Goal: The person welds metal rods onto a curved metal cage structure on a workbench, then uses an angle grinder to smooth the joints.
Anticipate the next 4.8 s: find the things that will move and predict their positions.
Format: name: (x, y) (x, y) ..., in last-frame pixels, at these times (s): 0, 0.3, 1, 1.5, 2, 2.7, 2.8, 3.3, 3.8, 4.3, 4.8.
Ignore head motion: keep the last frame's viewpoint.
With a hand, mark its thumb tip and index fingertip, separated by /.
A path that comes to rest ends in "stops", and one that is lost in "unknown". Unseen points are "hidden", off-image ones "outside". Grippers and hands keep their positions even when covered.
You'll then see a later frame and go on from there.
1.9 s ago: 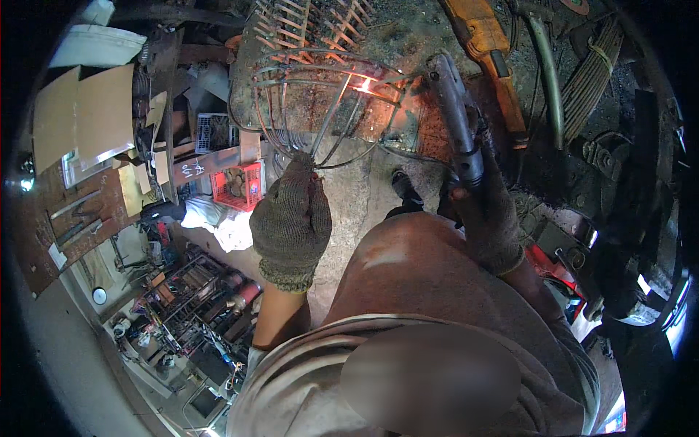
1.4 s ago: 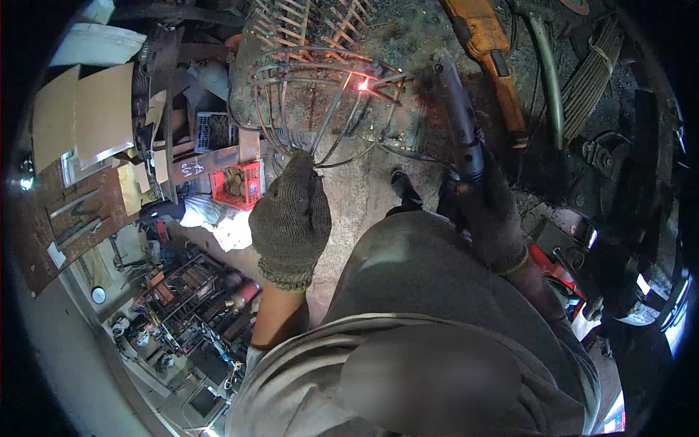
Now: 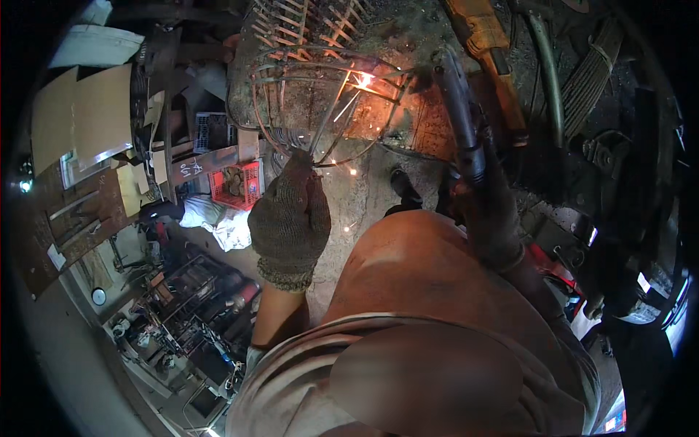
welding electrode holder: (459, 111) (455, 111) (456, 112) (459, 110) (492, 92) (424, 57) (429, 52) (419, 51) (440, 50) (434, 42) (416, 45)
right hand: (464, 185)/(482, 137) (460, 187)/(478, 138) (464, 190)/(478, 142) (466, 186)/(477, 145) (479, 171)/(503, 124) (443, 120)/(455, 72) (444, 114)/(456, 68) (445, 113)/(454, 70) (448, 107)/(459, 64) (448, 115)/(464, 65) (444, 112)/(458, 66)

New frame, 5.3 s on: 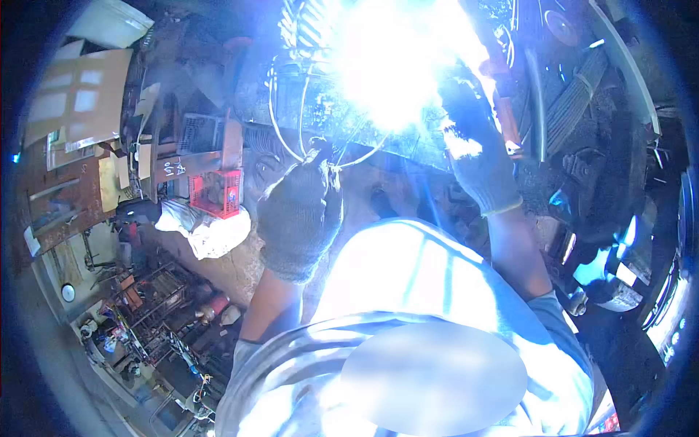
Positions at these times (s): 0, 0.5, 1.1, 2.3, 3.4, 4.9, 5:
welding electrode holder: (430, 61) (434, 59) hidden hidden (456, 119) hidden hidden
right hand: (452, 126)/(467, 85) (452, 126)/(462, 80) (450, 127)/(464, 88) (469, 168)/(478, 146) (459, 192)/(475, 144) (457, 189)/(455, 163) (457, 190)/(454, 163)

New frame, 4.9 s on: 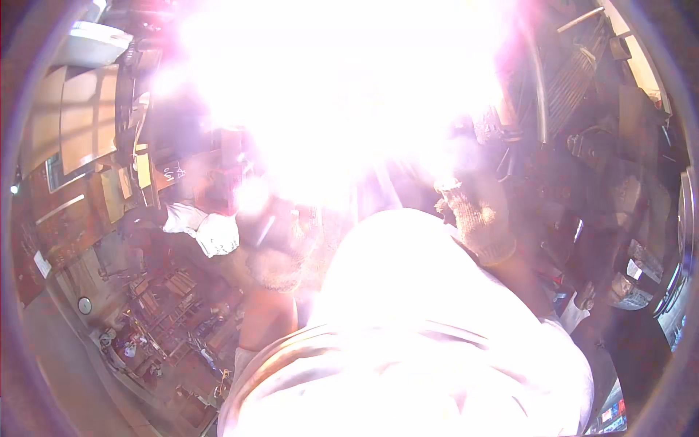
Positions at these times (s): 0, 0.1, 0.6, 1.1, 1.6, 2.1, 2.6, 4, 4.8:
left hand: (304, 181)/(296, 166) (304, 181)/(294, 164) (305, 178)/(292, 155) (304, 178)/(298, 151) (298, 181)/(293, 167) (296, 179)/(291, 156) (302, 179)/(294, 152) (314, 182)/(304, 159) (299, 185)/(295, 174)
right hand: (446, 186)/(443, 157) (445, 187)/(442, 157) (448, 190)/(450, 151) (455, 188)/(464, 138) (448, 193)/(448, 166) (455, 194)/(454, 160) (454, 187)/(463, 136) (459, 184)/(462, 138) (446, 193)/(446, 179)

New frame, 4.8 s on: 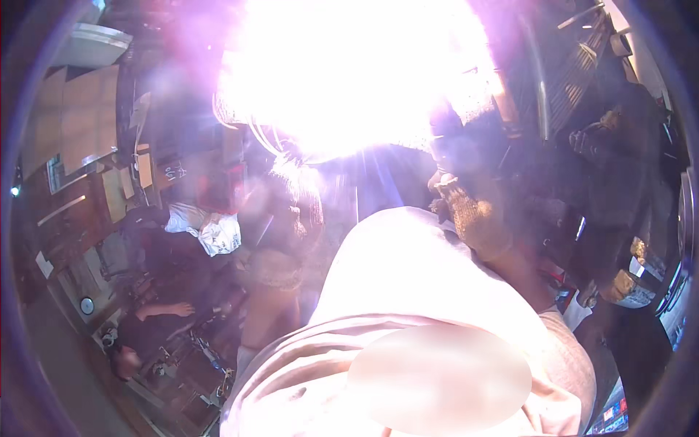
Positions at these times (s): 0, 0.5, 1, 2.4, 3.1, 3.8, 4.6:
welding electrode holder: (440, 103) (441, 101) (435, 106) (472, 102) (311, 119) (227, 214) (232, 211)
thin metal rod: (318, 107) (316, 108) (319, 106) (316, 106) (322, 180) (264, 166) (426, 127)
left hand: (295, 177)/(290, 166) (302, 171)/(294, 149) (304, 171)/(294, 144) (304, 168)/(294, 141) (314, 231)/(314, 206) (269, 238)/(276, 201) (262, 247)/(274, 222)
right hand: (442, 186)/(441, 172) (453, 185)/(447, 155) (447, 181)/(453, 133) (471, 176)/(469, 141) (370, 214)/(383, 140) (297, 221)/(303, 187) (432, 165)/(416, 158)

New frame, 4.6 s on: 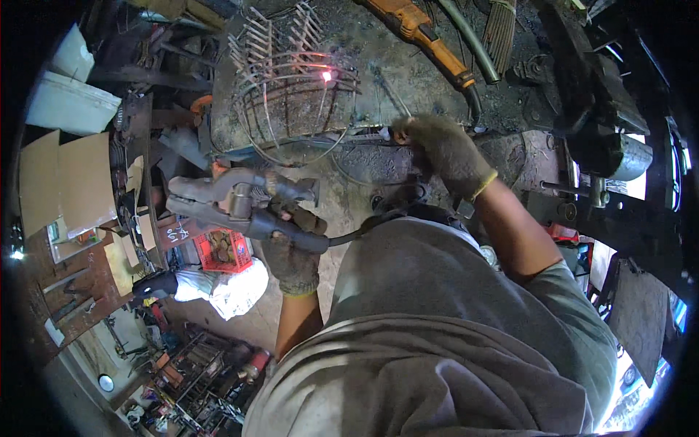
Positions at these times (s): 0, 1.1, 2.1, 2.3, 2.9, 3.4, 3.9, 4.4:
welding electrode holder: (242, 208) (232, 170) (227, 166) (228, 165) (223, 168) (229, 162) stops
thin metal rod: (398, 99) (374, 120) (359, 116) (357, 117) (395, 134) (393, 142) (377, 133) (361, 112)
left hand: (276, 237)/(284, 216) (264, 195)/(253, 170) (261, 198)/(251, 171) (260, 197)/(250, 168) (248, 199)/(249, 178) (247, 196)/(252, 171) (255, 190)/(257, 171) (256, 189)/(253, 169)
right hand: (412, 127)/(398, 130) (386, 153)/(380, 139) (365, 159)/(365, 145) (364, 158)/(362, 144) (411, 175)/(400, 164) (413, 182)/(404, 168) (400, 177)/(393, 159) (374, 152)/(368, 136)

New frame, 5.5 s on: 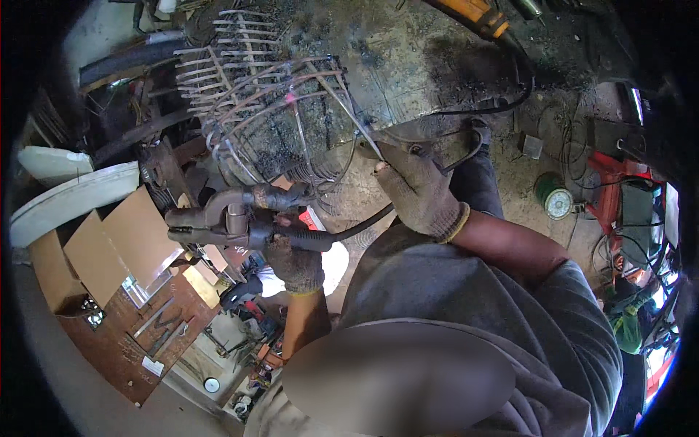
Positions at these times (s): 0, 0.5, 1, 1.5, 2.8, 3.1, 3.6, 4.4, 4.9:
welding electrode holder: (245, 224) (248, 260) (259, 266) (237, 261) (209, 161) (207, 155) (196, 166) (250, 132) (231, 142)
thin metal rod: (348, 111) (458, 122) (455, 89) (465, 173) (282, 200) (287, 196) (251, 194) (208, 188) (211, 183)
left hand: (273, 241)/(270, 215) (276, 275)/(282, 253) (285, 273)/(289, 260) (255, 262)/(253, 252) (230, 187)/(224, 166) (216, 172)/(215, 156) (222, 184)/(225, 170) (260, 165)/(262, 144) (233, 167)/(247, 141)
right hand: (378, 170)/(368, 146) (487, 183)/(473, 162) (482, 161)/(476, 145) (463, 237)/(465, 215) (295, 262)/(306, 245) (299, 254)/(311, 237) (277, 246)/(288, 227) (221, 242)/(225, 228) (223, 236)/(231, 221)

